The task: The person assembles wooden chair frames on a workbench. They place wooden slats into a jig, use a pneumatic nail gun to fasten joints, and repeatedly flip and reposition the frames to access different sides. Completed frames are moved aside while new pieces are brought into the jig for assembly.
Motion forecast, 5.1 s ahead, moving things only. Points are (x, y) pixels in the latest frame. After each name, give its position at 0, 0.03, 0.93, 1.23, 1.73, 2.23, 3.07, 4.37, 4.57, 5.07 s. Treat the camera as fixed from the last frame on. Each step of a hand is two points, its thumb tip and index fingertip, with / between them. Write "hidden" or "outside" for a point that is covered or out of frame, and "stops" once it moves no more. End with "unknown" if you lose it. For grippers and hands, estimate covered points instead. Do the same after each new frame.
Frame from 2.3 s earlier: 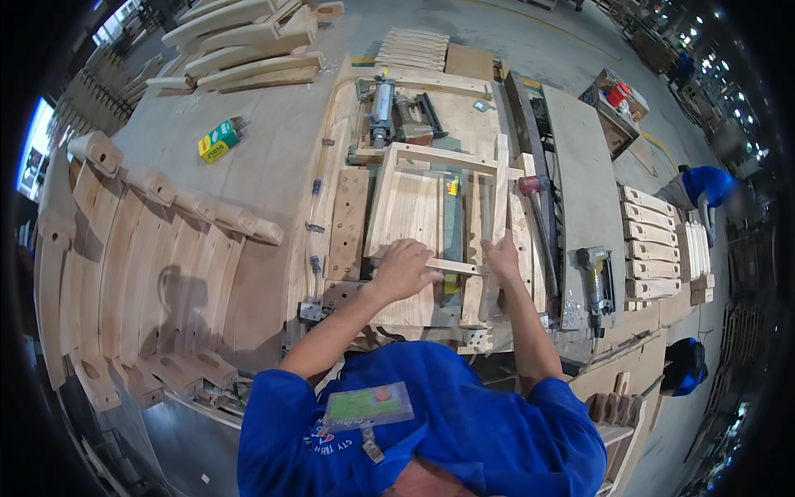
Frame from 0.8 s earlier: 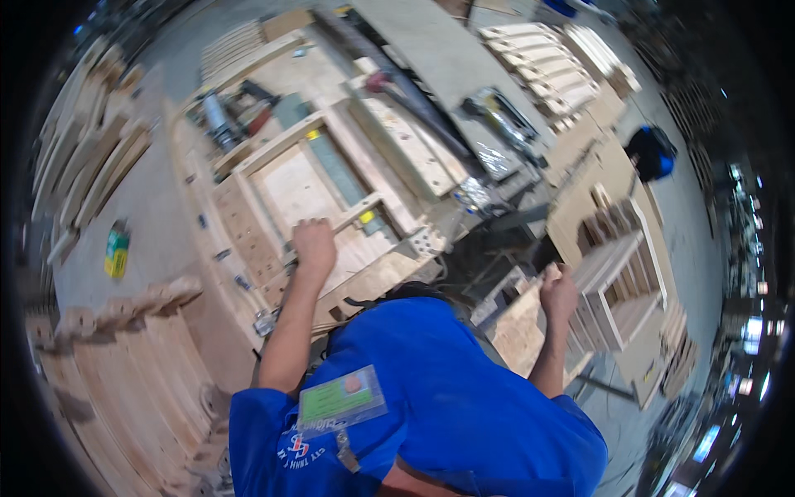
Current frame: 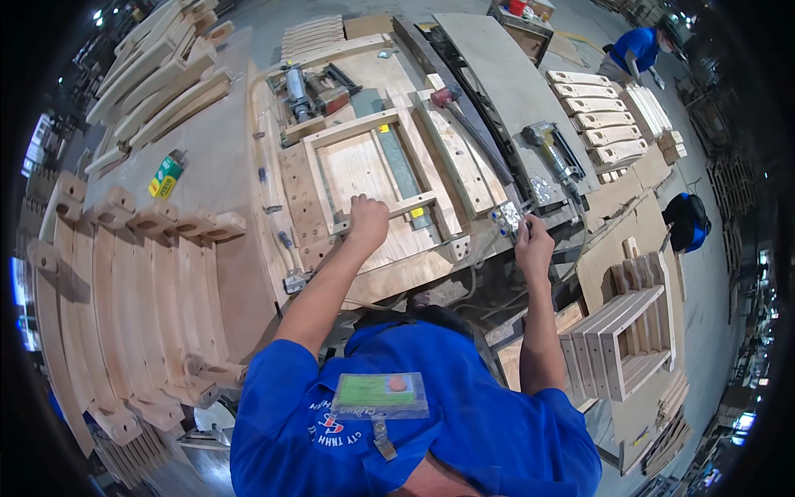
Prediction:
black pneumatic nail gun: hidden hidden hidden outside outside (411, 464) (445, 147) (406, 96) (405, 95) (419, 98)
left hand: (379, 218)/(377, 216) (379, 218)/(377, 216) (444, 276)/(448, 245) (425, 313)/(447, 290) (427, 356)/(443, 343) (440, 312)/(445, 296) (451, 195)/(443, 184) (422, 136)/(419, 141) (423, 133)/(417, 140) (440, 138)/(434, 144)
right hand: (521, 224)/(527, 215) (518, 226)/(526, 216) (473, 362)/(484, 353) (445, 431)/(456, 428) (397, 494)/outside (420, 485)/(426, 494) (458, 176)/(462, 165) (430, 92)/(420, 102) (428, 90)/(418, 101) (442, 105)/(445, 99)

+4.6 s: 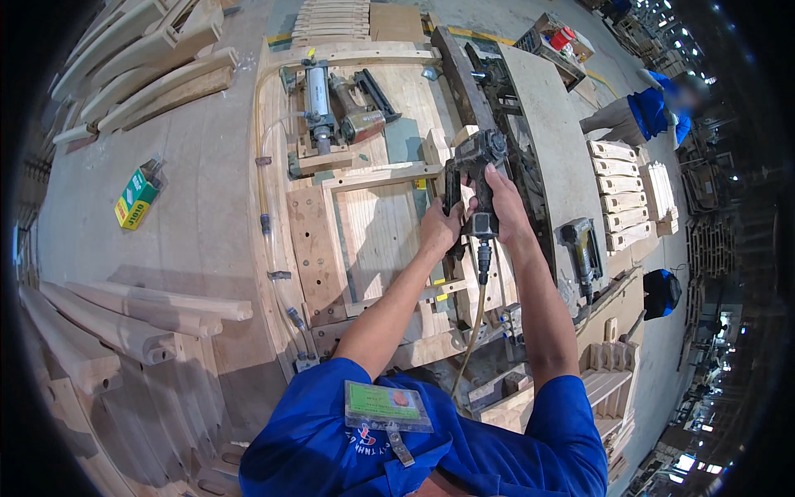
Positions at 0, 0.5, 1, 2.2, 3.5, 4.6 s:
wooden chair frame: (388, 236) (388, 236) (388, 236) (388, 236) (397, 234) (394, 218)
black pneumatic nail gun: (475, 183) (500, 207) (561, 420) outside hidden hidden
left hand: (460, 201)/(448, 201) (483, 221)/(470, 217) (518, 371)/(516, 361) (427, 442)/(434, 429) (425, 331)/(422, 311) (433, 289)/(426, 272)
right hand: (490, 164)/(472, 171) (509, 202)/(508, 187) (520, 405)/(552, 384) outside (529, 331)/(530, 326) (462, 270)/(477, 241)

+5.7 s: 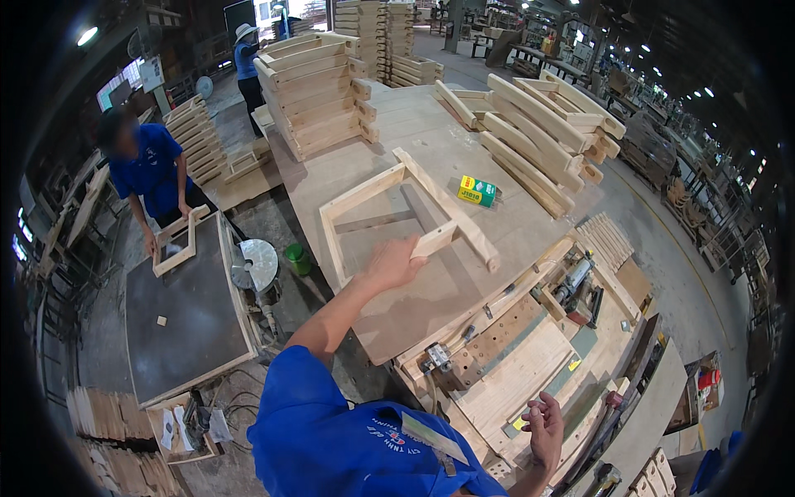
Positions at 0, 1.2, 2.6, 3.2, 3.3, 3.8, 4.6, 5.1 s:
wooden chair frame: (395, 221) (385, 244) (397, 226) stops
wooden chair frame: hidden hidden hidden hidden outside hidden (559, 386) (539, 379)
left hand: (428, 258)/(414, 246) (343, 213)/(333, 210) (397, 252)/(398, 227) (488, 351)/(495, 328) (509, 364)/(518, 346) (572, 427)/(585, 421) (506, 420)/(517, 420) (499, 408)/(504, 405)
right hand: (533, 407)/(540, 395) (499, 397)/(510, 386) (490, 440)/(504, 433) unknown

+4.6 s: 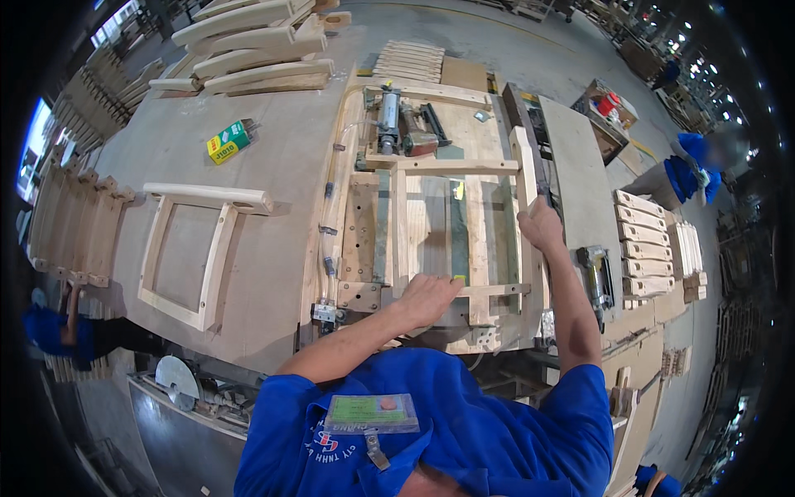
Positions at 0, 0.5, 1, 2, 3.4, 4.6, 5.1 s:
wooden chair frame: (460, 227) (444, 227) (439, 226) (433, 230) stops
red-headed mallet: (535, 216) (535, 216) (535, 216) (535, 216) (535, 216) (580, 239) (531, 303)
left hand: (443, 300)/(452, 290) (428, 291)/(430, 284) (427, 284)/(430, 277) (413, 293)/(413, 281) (441, 261)/(435, 248) (439, 262)/(434, 253) (442, 265)/(437, 257)
right hand: (523, 215)/(537, 206) (486, 220)/(500, 213) (481, 218)/(496, 214) (474, 247)/(490, 237) (542, 313)/(550, 301) (552, 289)/(542, 292) (503, 324)/(502, 325)

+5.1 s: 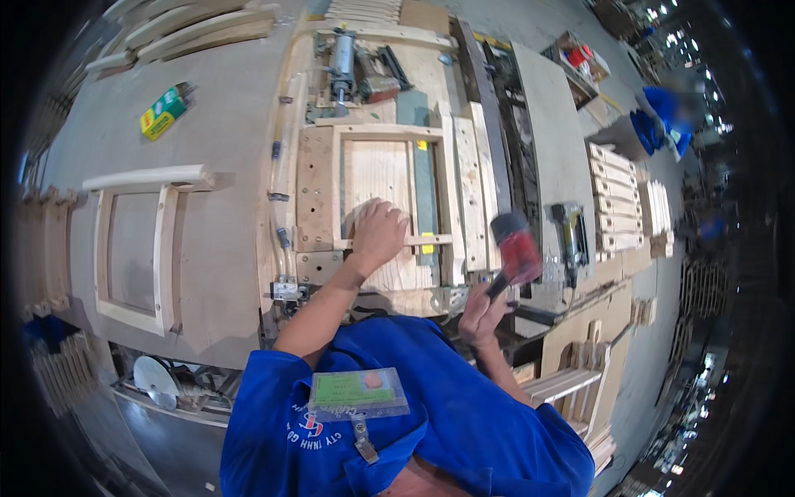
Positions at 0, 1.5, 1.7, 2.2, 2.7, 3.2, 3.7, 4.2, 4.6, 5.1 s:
grey and yellow pneumatic staple gun: (570, 236) (570, 236) (570, 236) (567, 224) (556, 255) (478, 263) (482, 246) (465, 145) (464, 143) (453, 136)
red-headed mallet: (508, 266) (486, 141) (492, 155) (489, 149) stops
left hand: (406, 222)/(400, 213) (418, 259)/(416, 242) (424, 264)/(422, 244) (411, 255)/(407, 246) (447, 281)/(444, 278) (463, 273)/(452, 284) (469, 264)/(457, 272) (454, 169)/(448, 173) (457, 171)/(448, 175) (453, 163)/(445, 170)
right hand: (478, 288)/(476, 287) (481, 169)/(489, 173) (487, 182)/(496, 180) (559, 234)/(575, 215) (554, 248)/(555, 250) (468, 256)/(475, 247) (474, 242)/(482, 230) (455, 136)/(464, 132) (454, 139)/(464, 137) (442, 141)/(447, 135)

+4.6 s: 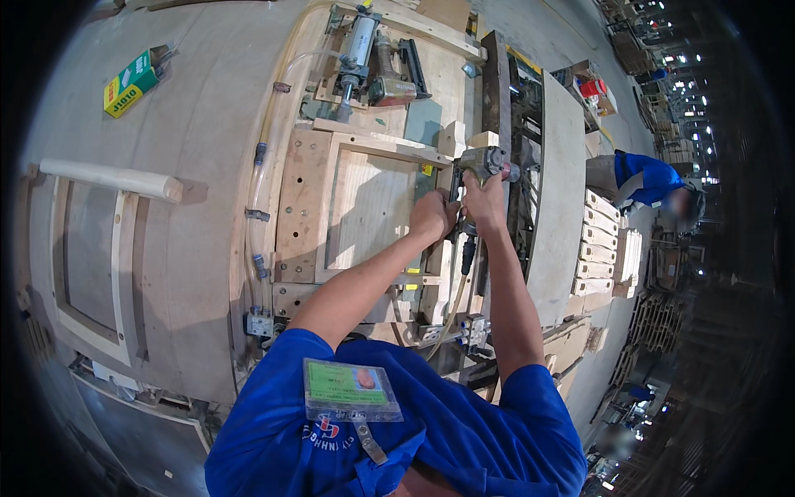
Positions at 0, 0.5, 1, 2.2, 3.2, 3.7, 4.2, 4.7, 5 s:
wooden chair frame: (383, 211) (383, 211) (383, 211) (383, 211) (383, 211) (383, 211) (379, 209) (386, 208) (503, 212)
grey and yellow pneumatic staple gun: (477, 183) (468, 173) (367, 135) (349, 264) (532, 286) (556, 272) (558, 282) stops
left hand: (458, 205)/(447, 204) (455, 194)/(444, 199) (381, 153)/(382, 155) (381, 267)/(393, 263) (271, 304)/(276, 300) (385, 308)/(379, 299) (385, 279)/(379, 266) (396, 280)/(391, 262) (467, 276)/(457, 222)
right hand: (465, 172)/(475, 170) (452, 173)/(458, 165) (376, 148)/(371, 129) (361, 278)/(349, 258) (530, 286)/(531, 270) (548, 274)/(563, 253) (462, 345)/(460, 335) (502, 297)/(507, 282) (506, 237)/(534, 207)

